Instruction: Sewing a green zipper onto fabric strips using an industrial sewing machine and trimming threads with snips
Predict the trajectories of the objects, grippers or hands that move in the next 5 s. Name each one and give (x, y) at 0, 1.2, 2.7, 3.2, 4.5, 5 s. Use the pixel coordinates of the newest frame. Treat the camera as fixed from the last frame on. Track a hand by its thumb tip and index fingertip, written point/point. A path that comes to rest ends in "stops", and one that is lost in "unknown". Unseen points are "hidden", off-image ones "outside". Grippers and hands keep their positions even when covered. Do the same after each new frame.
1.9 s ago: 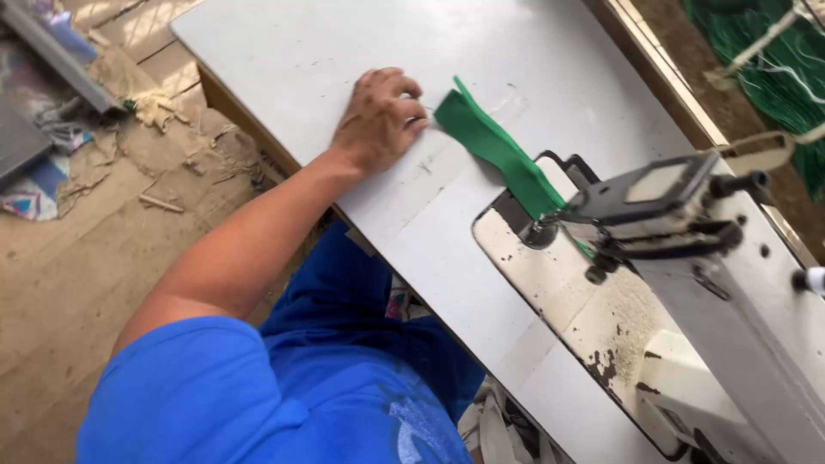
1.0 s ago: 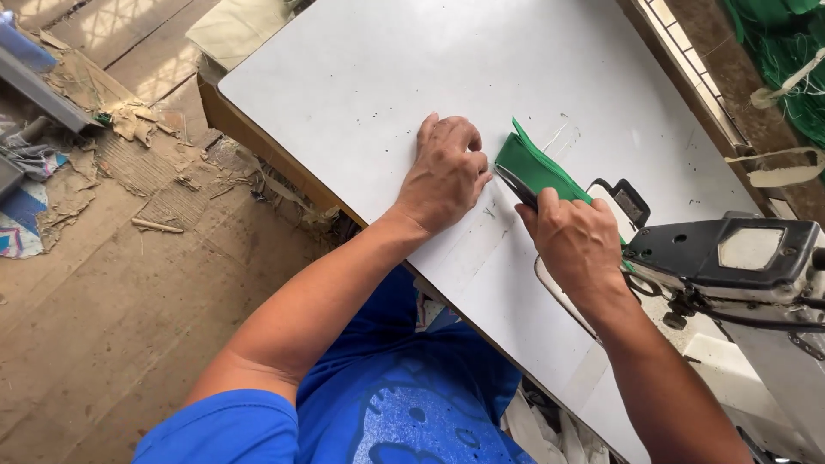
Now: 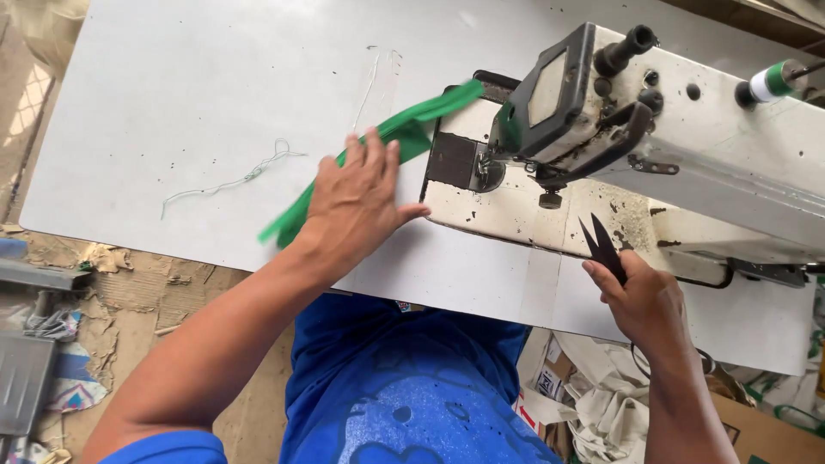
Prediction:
green zipper sewn to fabric strip: (387, 142) (380, 142) (348, 129) stops
green fabric strip: hidden hidden outside (389, 223) (438, 284) (441, 297)
black scissors: (611, 260) (654, 263) (661, 265) (635, 238) stops
left hand: (427, 208)/(390, 140) (374, 112)/(387, 126) outside (398, 246)/(386, 213) (432, 292)/(433, 292) (447, 299)/(456, 276)
right hand: (589, 265)/(618, 290) (585, 207)/(601, 197) (586, 211)/(609, 234) (470, 310)/(469, 274) (460, 295)/(492, 271) (454, 286)/(457, 268)

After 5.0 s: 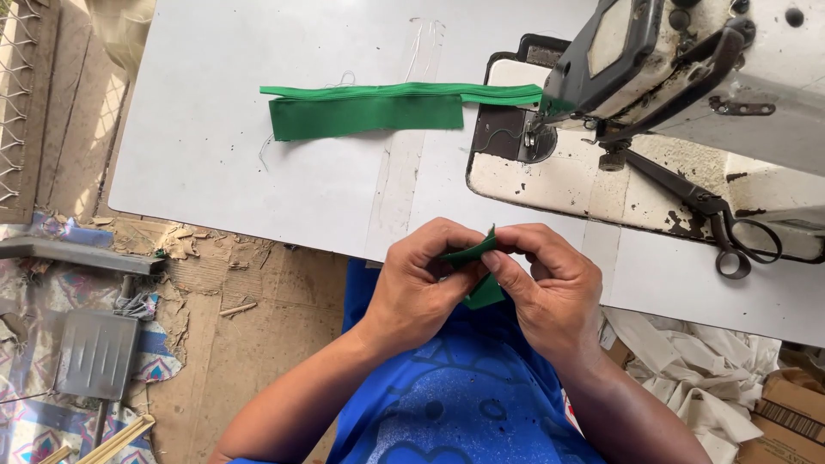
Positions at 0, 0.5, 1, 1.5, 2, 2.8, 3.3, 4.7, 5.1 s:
green fabric strip: (477, 264) (454, 286) (423, 245) (411, 243) (423, 294) (413, 295) (402, 217) (424, 226) (427, 240)
left hand: (483, 267)/(492, 242) (477, 254)/(477, 232) (440, 197)/(440, 200) (402, 199)/(397, 194) (447, 417)/(457, 418) (444, 273)/(444, 253) (441, 215)/(430, 221) (443, 236)/(444, 234) (442, 249)/(442, 239)
right hand: (490, 253)/(493, 234) (484, 254)/(470, 248) (449, 241)/(432, 235) (433, 222)/(444, 214) (443, 280)/(430, 263) (438, 281)/(435, 267) (453, 253)/(449, 228) (453, 238)/(453, 221) (455, 244)/(456, 237)

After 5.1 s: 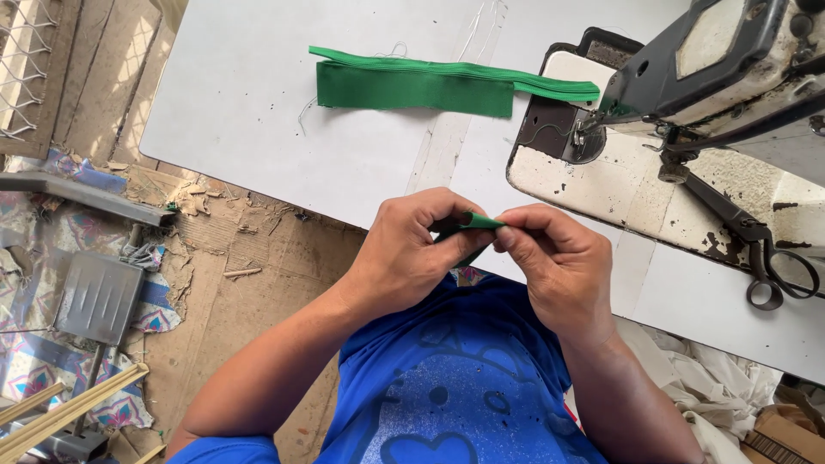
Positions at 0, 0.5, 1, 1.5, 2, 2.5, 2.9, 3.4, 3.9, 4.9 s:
green zipper sewn to fabric strip: (428, 84) (428, 84) (428, 84) (452, 106) (431, 141) (426, 161) (490, 205) (498, 206) (490, 206) (441, 165)
green fabric strip: (472, 224) (444, 242) (447, 224) (440, 210) (403, 120) (405, 131) (426, 128) (440, 118) (446, 123) (474, 126)
left hand: (489, 235)/(491, 226) (481, 230)/(475, 232) (459, 166)/(451, 158) (437, 130)/(466, 134) (467, 61)/(438, 56) (456, 98)/(443, 81) (550, 185)/(532, 173) (532, 182)/(538, 170) (529, 169)/(545, 171) (546, 188)/(568, 176)
right hand: (499, 233)/(499, 226) (486, 226)/(479, 233) (484, 182)/(489, 179) (486, 174)/(480, 175) (466, 60)/(473, 70) (470, 130)/(490, 130) (548, 215)/(570, 198) (552, 211)/(579, 200) (551, 212)/(566, 190) (554, 191)/(569, 173)

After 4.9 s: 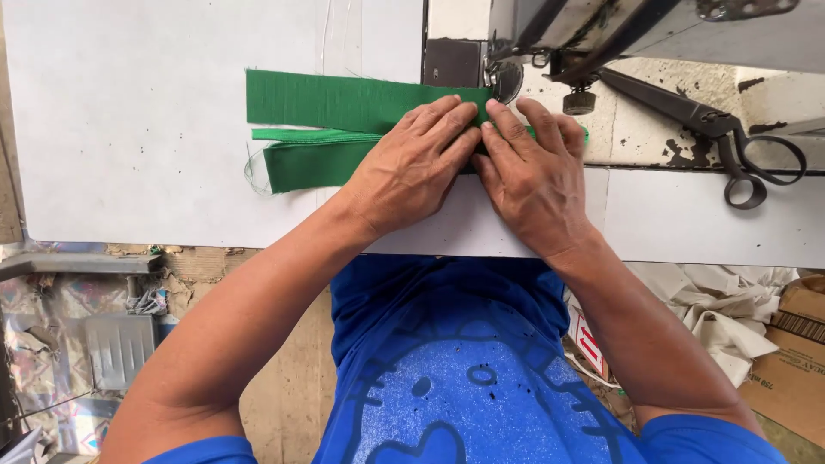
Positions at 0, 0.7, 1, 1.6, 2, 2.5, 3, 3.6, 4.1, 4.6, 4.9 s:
green zipper sewn to fabric strip: (348, 155) (353, 155) (355, 154) (343, 174) (399, 190) (411, 186) (422, 181) (358, 196) (344, 158) (347, 146) (344, 148)
green fabric strip: (361, 103) (360, 100) (356, 105) (353, 114) (342, 126) (344, 128) (349, 129) (357, 123) (359, 99) (362, 92) (363, 94)
left hand: (462, 149)/(484, 128) (466, 145)/(477, 116) (475, 137)/(475, 114) (461, 131)/(462, 125) (475, 108)/(472, 88) (471, 104)/(468, 92) (451, 93)/(470, 93) (474, 97)/(474, 92) (469, 115)/(472, 109) stops
right hand: (476, 149)/(487, 123) (480, 139)/(488, 117) (481, 137)/(491, 117) (485, 144)/(489, 117) (485, 146)/(486, 122) (484, 145)/(486, 121) (483, 142)/(487, 118) (492, 136)/(483, 124) (486, 138)/(490, 118) (491, 127)/(493, 109) (491, 125)/(495, 111)

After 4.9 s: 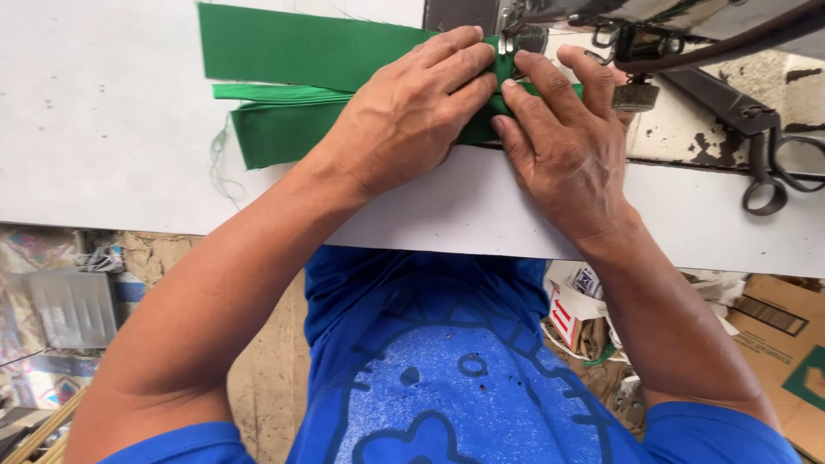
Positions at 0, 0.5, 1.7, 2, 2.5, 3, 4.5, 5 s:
green zipper sewn to fabric strip: (320, 121) (319, 109) stops
green fabric strip: (346, 54) (338, 39) (342, 24) (343, 24) (340, 23) (340, 27) stops
left hand: (482, 89)/(489, 83) (485, 72)/(486, 66) (473, 72)/(464, 93) (479, 71)/(470, 85) (496, 68)/(473, 76) (502, 78)/(485, 72) (499, 74)/(493, 55) (497, 80)/(497, 51)
right hand: (503, 107)/(509, 89) (503, 106)/(510, 75) (509, 123)/(515, 92) (505, 122)/(515, 91) (506, 123)/(515, 92) (502, 122)/(515, 80) (502, 114)/(515, 74) (505, 112)/(517, 76)

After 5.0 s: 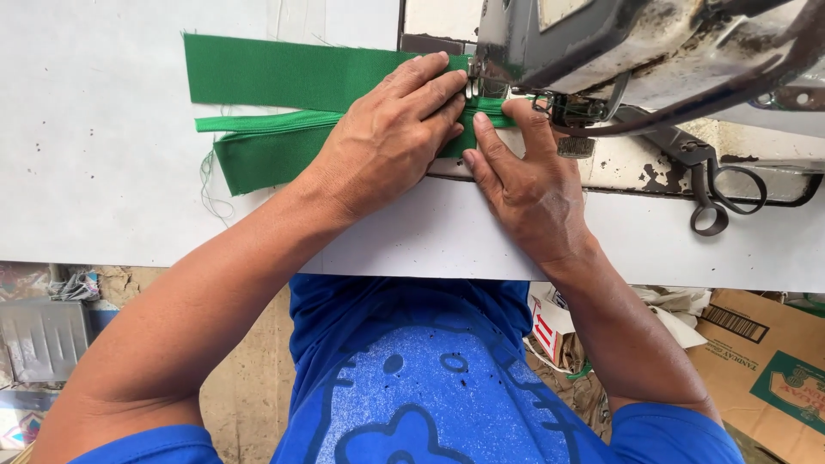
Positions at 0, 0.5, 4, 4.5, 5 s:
green zipper sewn to fabric strip: (299, 144) (301, 143) (534, 187) (529, 187) (519, 193)
green fabric strip: (322, 77) (321, 77) (419, 277) (421, 289) (419, 288)
left hand: (461, 122)/(460, 97) (457, 117)/(459, 95) (504, 164)/(466, 107) (506, 165)/(468, 111) (488, 178)/(477, 132)
right hand: (469, 150)/(478, 118) (468, 147)/(475, 116) (770, 187)/(791, 180) unknown

